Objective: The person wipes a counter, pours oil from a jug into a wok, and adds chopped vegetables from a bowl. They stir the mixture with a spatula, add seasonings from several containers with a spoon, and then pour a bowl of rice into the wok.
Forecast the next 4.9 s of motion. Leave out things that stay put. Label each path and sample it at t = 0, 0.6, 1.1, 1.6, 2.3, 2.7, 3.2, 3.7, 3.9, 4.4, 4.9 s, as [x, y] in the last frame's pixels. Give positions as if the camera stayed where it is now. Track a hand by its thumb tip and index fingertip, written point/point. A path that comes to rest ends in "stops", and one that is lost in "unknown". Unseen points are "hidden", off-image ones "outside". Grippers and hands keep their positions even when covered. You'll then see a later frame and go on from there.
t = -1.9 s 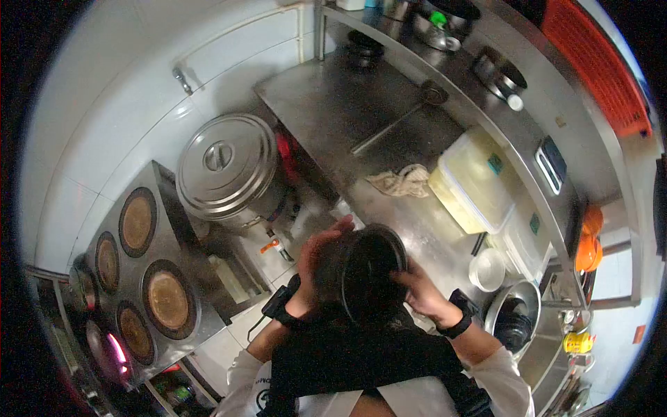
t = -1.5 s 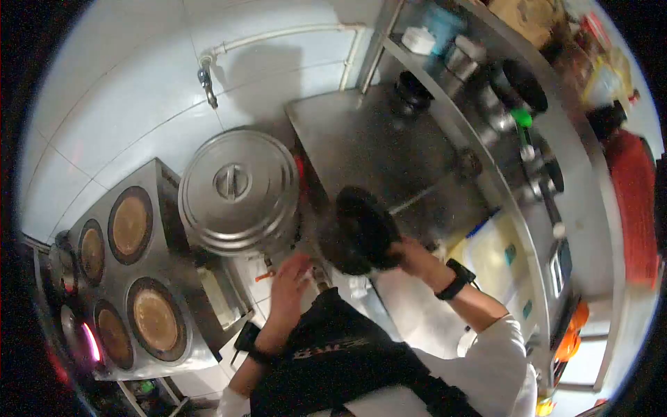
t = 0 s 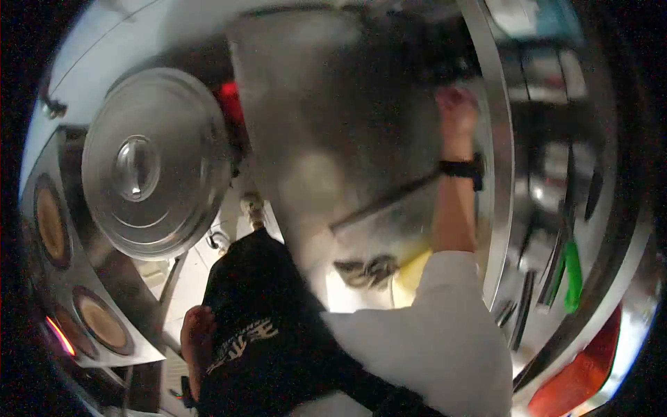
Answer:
stained wiping rag: [366, 271] [374, 255] [377, 239] hidden hidden hidden hidden hidden hidden hidden hidden
left hand: [189, 315]/[202, 309] [197, 306]/[203, 294] [200, 326]/[203, 312] [204, 364]/[198, 345] outside/[190, 413] outside [194, 416]/[195, 414] outside/[158, 416] outside outside outside/[206, 411]
right hand: [459, 97]/[455, 93] [407, 232]/[419, 222] [388, 234]/[404, 222] [310, 192]/[313, 166] outside [161, 414]/[164, 410] unknown

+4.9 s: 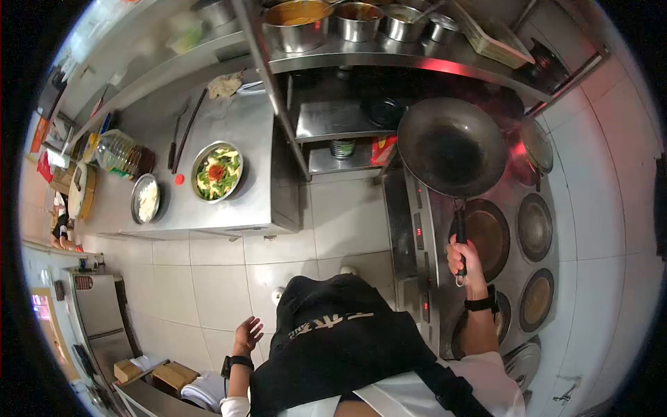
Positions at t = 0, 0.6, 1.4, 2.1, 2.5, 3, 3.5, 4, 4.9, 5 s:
dark wok with black handle: [451, 147] [300, 165] [251, 133] [253, 124] [250, 124] [245, 124] [246, 124] [250, 121] [246, 123] [245, 124]
left hand: [248, 320]/[254, 316] [208, 336]/[213, 333] [208, 337]/[213, 335] stops
right hand: [456, 244]/[454, 241] [292, 301]/[288, 297] [222, 258]/[223, 253] [222, 240]/[224, 239] [219, 238]/[220, 236] [217, 241]/[218, 237] [218, 242]/[220, 239] [223, 243]/[225, 238] [218, 242]/[220, 239] [217, 241]/[220, 239]

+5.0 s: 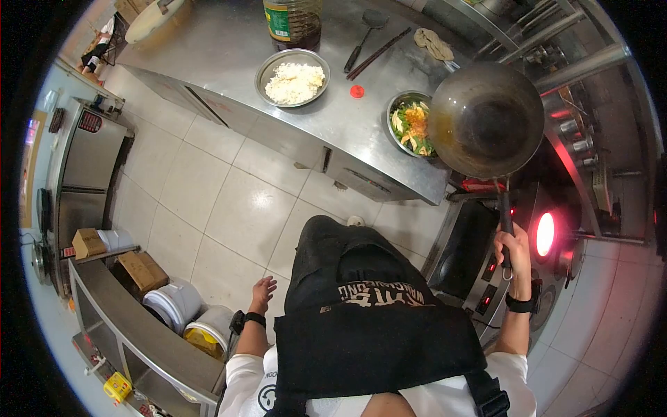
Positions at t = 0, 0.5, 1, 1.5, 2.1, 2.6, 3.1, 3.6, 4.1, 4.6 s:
dark wok with black handle: [486, 120] [491, 129] [517, 173] [531, 199] [528, 199] [528, 177] [511, 132] [490, 100] [477, 90] [477, 91]
steel bowl of chopped vegetables: [417, 125] [417, 125] [417, 125] [420, 125] [451, 123] [441, 120] [411, 120] [413, 115] stops
left hand: [268, 280]/[273, 277] [270, 239]/[275, 234] [382, 143]/[380, 141] [395, 130]/[395, 125] [408, 122]/[410, 114] [397, 118]/[401, 110] [391, 127]/[386, 125] [359, 187]/[365, 182] [357, 190]/[363, 187] [359, 194]/[370, 183]
right hand: [501, 234]/[500, 232] [504, 241]/[499, 237] [496, 301]/[494, 291] [506, 304]/[500, 293] [505, 307]/[495, 293] [502, 292]/[498, 284] [493, 262]/[492, 253] [486, 226]/[486, 219] [480, 218]/[482, 209] [478, 221]/[479, 212]

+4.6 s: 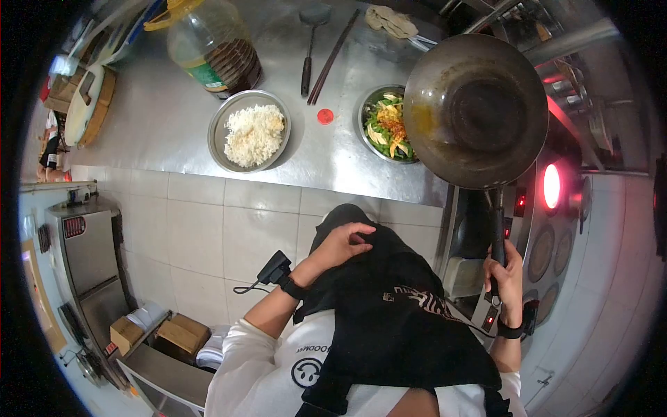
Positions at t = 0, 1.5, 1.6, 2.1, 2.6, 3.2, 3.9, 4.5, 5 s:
dark wok with black handle: [475, 112] [567, 191] stops
steel bowl of chopped vegetables: [394, 124] [394, 124] [394, 124] [394, 124] [394, 124] [397, 109] outside outside outside
left hand: [367, 247]/[374, 232] [428, 237]/[427, 231] [428, 241]/[426, 235] [425, 252]/[420, 244] [341, 243]/[343, 234] [239, 234]/[245, 227] [163, 205]/[170, 201] [170, 186]/[176, 182] unknown
right hand: [492, 264]/[492, 251] [552, 229]/[548, 226] [554, 225]/[550, 223] [555, 233]/[553, 230] [438, 160]/[431, 161] [430, 134]/[428, 133] outside outside unknown

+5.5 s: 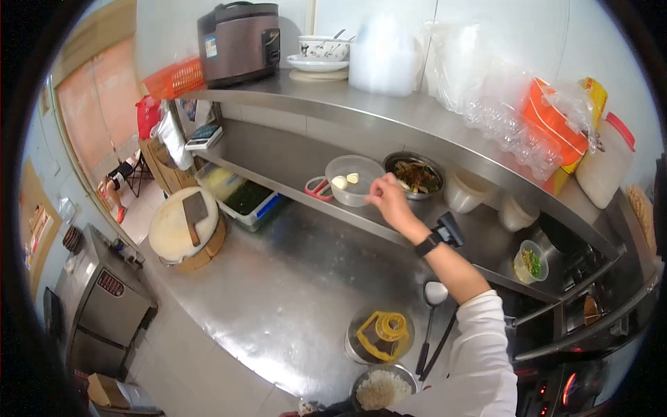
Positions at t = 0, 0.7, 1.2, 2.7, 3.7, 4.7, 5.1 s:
clear plastic tub of garlic cloves: [353, 180] [414, 94] hidden hidden hidden hidden hidden
large oil jug with green label: [379, 336] [379, 336] [379, 336] outside [574, 395] [577, 395] [573, 400]
left hand: outside/[298, 414] [299, 414]/[301, 409] outside/[310, 416] outside [581, 399]/[571, 397] [578, 400]/[570, 400] [556, 408]/[548, 411]
right hand: [367, 200]/[375, 194] [436, 101]/[445, 93] [455, 317]/[456, 314] outside [594, 394]/[597, 389] [594, 393]/[596, 389] unknown

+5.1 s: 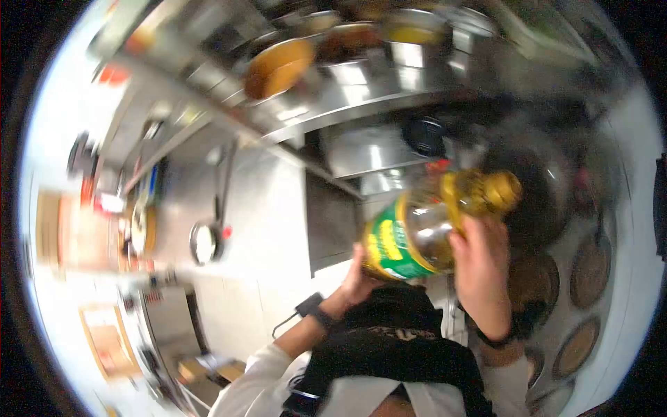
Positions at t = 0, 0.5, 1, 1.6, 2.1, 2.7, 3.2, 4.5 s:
dark wok with black handle: [518, 188] [518, 188] [518, 188] [526, 203] [533, 230] [512, 260] [522, 294] hidden
large oil jug with green label: [427, 229] [257, 214] [228, 191] stops
left hand: [355, 245]/[383, 246] [256, 232]/[274, 224] [214, 219]/[220, 210] [337, 314]/[342, 309] [369, 332]/[372, 327] [312, 310]/[317, 298] [222, 296]/[223, 280] [197, 290]/[202, 286]
right hand: [450, 239]/[459, 222] [190, 204]/[195, 206] [209, 211]/[199, 192] [485, 295]/[485, 294] [494, 349]/[498, 344] [482, 382]/[486, 378] [472, 379]/[472, 377] [168, 125]/[175, 125]

